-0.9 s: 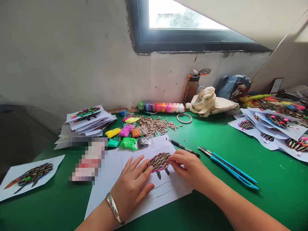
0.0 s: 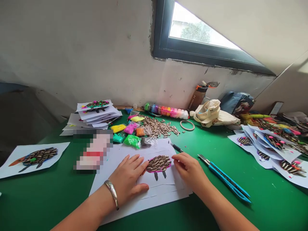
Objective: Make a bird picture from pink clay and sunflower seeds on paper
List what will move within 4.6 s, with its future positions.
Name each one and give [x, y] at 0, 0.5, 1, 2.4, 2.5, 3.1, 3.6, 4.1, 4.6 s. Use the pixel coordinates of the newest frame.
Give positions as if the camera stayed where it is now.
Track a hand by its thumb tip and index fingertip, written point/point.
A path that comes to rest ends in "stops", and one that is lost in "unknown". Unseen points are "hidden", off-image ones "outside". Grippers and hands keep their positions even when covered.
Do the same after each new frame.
bag of bright green clay: [132, 141] [132, 141] [132, 141] [147, 158] [147, 159] [146, 161] [146, 160] [148, 163] [145, 161]
left hand: [146, 185]/[149, 163] [146, 189]/[148, 164] [143, 176]/[145, 165] [151, 155]/[151, 158] stops
right hand: [175, 161]/[170, 160] [172, 157]/[169, 160] [147, 142]/[146, 147] [159, 154]/[156, 155] [158, 155]/[156, 158] [157, 158]/[152, 161] [153, 165]/[147, 163] [158, 168]/[160, 168] [153, 164]/[152, 165]

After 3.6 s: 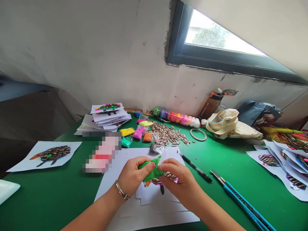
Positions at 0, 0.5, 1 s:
right hand: [162, 177]/[156, 173] [167, 180]/[169, 182] [162, 175]/[161, 176]

